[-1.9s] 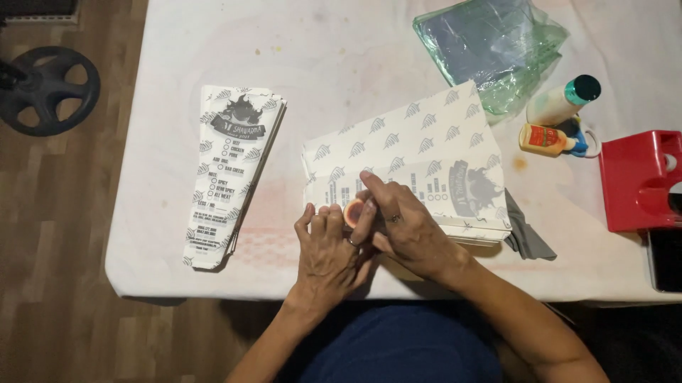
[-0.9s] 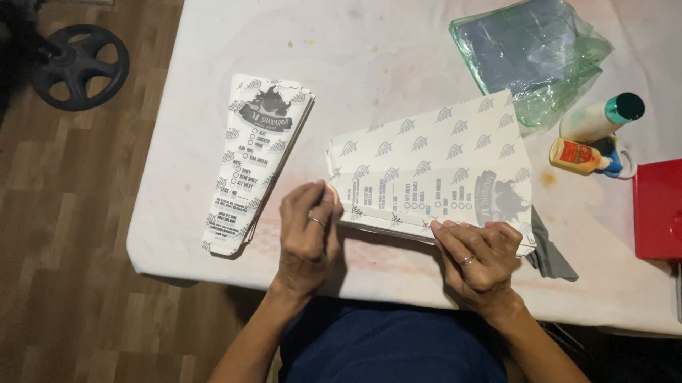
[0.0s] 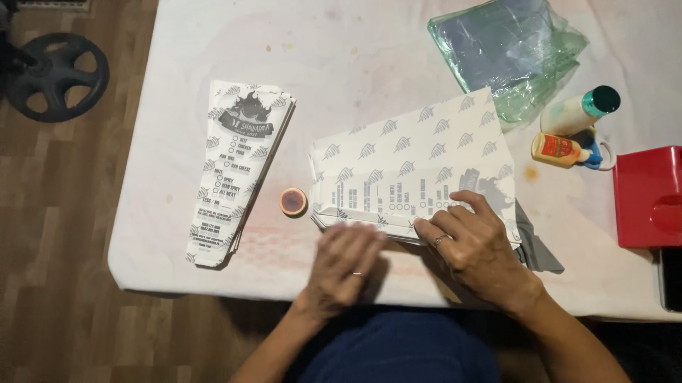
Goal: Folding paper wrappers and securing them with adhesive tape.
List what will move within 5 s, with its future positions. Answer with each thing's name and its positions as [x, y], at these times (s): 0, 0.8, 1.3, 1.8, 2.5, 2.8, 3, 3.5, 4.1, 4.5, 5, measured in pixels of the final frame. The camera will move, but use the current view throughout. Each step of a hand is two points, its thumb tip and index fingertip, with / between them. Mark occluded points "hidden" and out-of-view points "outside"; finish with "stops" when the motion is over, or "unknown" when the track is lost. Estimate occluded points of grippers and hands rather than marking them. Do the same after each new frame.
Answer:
printed white paper wrapper: [416, 170] [416, 178] [408, 183] [416, 195] stops
left hand: [382, 254]/[388, 240] [414, 241]/[397, 207] [411, 237]/[397, 205] [410, 238]/[393, 210] [353, 195]/[360, 192] [343, 192]/[359, 188] [345, 193]/[365, 190] [365, 192]/[367, 207] [373, 197]/[374, 212] [377, 205]/[379, 217] [433, 260]/[431, 199]
right hand: [420, 223]/[422, 227] [419, 113]/[419, 106] [419, 159]/[423, 147] [408, 211]/[407, 203] [454, 220]/[451, 220] [481, 231]/[479, 222] [480, 226]/[478, 216] [484, 230]/[483, 223] [482, 232]/[485, 224] [473, 234]/[463, 219] [468, 229]/[447, 212]

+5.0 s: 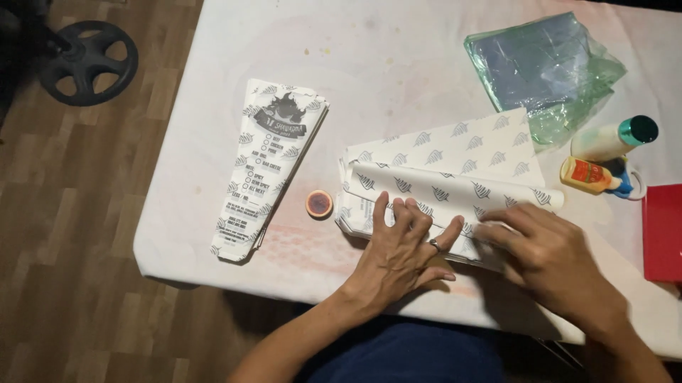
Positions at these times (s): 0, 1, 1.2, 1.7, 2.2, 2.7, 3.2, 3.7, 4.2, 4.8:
small round orange cap: [319, 203] hidden hidden hidden hidden hidden hidden [579, 210] [582, 211] [591, 208]
printed white paper wrapper: [445, 213] [451, 218] [460, 208] [442, 216] [445, 215] [444, 218] [446, 216] [451, 214] [272, 152] [266, 162]
left hand: [456, 278]/[460, 217] [447, 283]/[449, 239] [442, 281]/[438, 250] [440, 288]/[461, 224] [443, 282]/[458, 220] [445, 280]/[455, 227] [448, 259]/[458, 217] [412, 213]/[405, 230] [226, 168]/[233, 163] [273, 213]/[244, 194]
right hand: [497, 250]/[478, 232] [376, 187]/[369, 173] [334, 184]/[328, 169] [510, 208]/[504, 185] [420, 190]/[414, 177] [393, 189]/[385, 170] [519, 199]/[521, 179] [572, 220]/[580, 202] [568, 219]/[583, 201] [465, 256]/[471, 243]

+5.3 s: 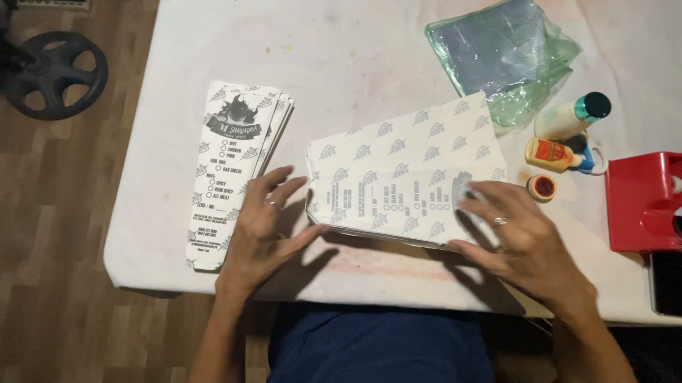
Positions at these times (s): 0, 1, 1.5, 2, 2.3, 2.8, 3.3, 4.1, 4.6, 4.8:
left hand: [326, 226]/[301, 179] [335, 229]/[318, 190] [334, 230]/[319, 191] [335, 228]/[319, 191] [334, 230]/[319, 191] [333, 228]/[317, 192] [332, 226]/[320, 193] [333, 212]/[323, 193] [340, 228]/[322, 193] [340, 227]/[320, 194]
right hand: [455, 249]/[460, 201] [471, 254]/[500, 217] [455, 244]/[457, 230] [451, 239]/[457, 228] [452, 235]/[456, 228] [448, 237]/[456, 227] [444, 239]/[452, 226] [447, 231]/[450, 227] [444, 239]/[449, 229] [446, 237]/[452, 229]

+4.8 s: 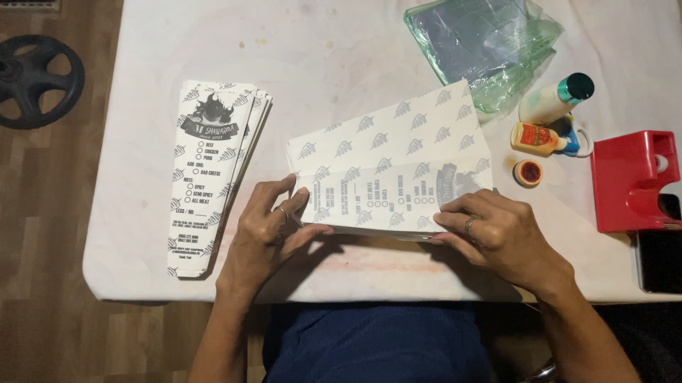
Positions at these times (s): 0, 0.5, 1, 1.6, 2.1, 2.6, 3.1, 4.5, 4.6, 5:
left hand: [326, 227]/[304, 194] [322, 213]/[306, 191] [322, 207]/[307, 193] [323, 214]/[305, 192] [324, 193]/[320, 179] [319, 189]/[320, 180] [318, 192]/[324, 187] [318, 205]/[304, 215] stops
right hand: [434, 231]/[439, 223] [435, 228]/[436, 221] [439, 208]/[438, 209] [386, 210]/[391, 211] [392, 194]/[393, 189] [391, 194]/[390, 190] [390, 199]/[388, 194] [389, 214]/[391, 209] stops

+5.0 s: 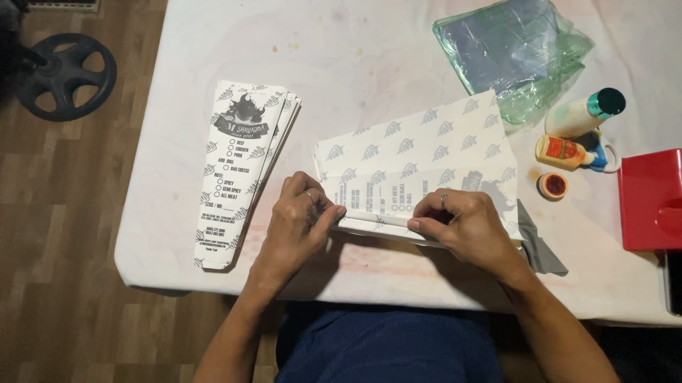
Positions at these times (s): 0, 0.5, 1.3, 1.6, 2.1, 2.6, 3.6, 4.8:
left hand: [344, 207]/[328, 216] [341, 208]/[328, 216] [360, 229]/[367, 217] [371, 244]/[385, 218] [380, 271]/[410, 224] [383, 276]/[409, 224] [349, 248]/[408, 226] [356, 251]/[409, 226]
right hand: [416, 223]/[415, 216] [414, 225]/[414, 218] [416, 223]/[421, 219] [444, 229]/[448, 226] [441, 227]/[449, 219] [466, 229]/[475, 227] [488, 235]/[496, 238] [458, 260]/[450, 239]

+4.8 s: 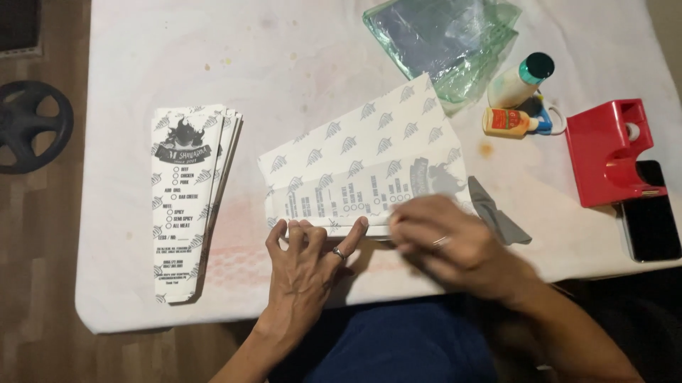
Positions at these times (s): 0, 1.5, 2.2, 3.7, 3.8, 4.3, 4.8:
small round orange cap: hidden [333, 219] hidden [246, 222] stops
printed white paper wrapper: [371, 171] [367, 168] [368, 170] [364, 167] [366, 166] [369, 174] [367, 189]
left hand: [318, 256]/[362, 223] [360, 257]/[343, 213] [331, 231]/[318, 220] [361, 244]/[357, 230] [361, 241]/[356, 227] [372, 236]/[352, 205] [371, 234]/[352, 205]
right hand: [405, 251]/[394, 231] [339, 236]/[330, 193] [374, 229]/[376, 225] [364, 210]/[373, 214] [362, 205]/[375, 210] [352, 103]/[355, 99] [358, 207]/[364, 203]

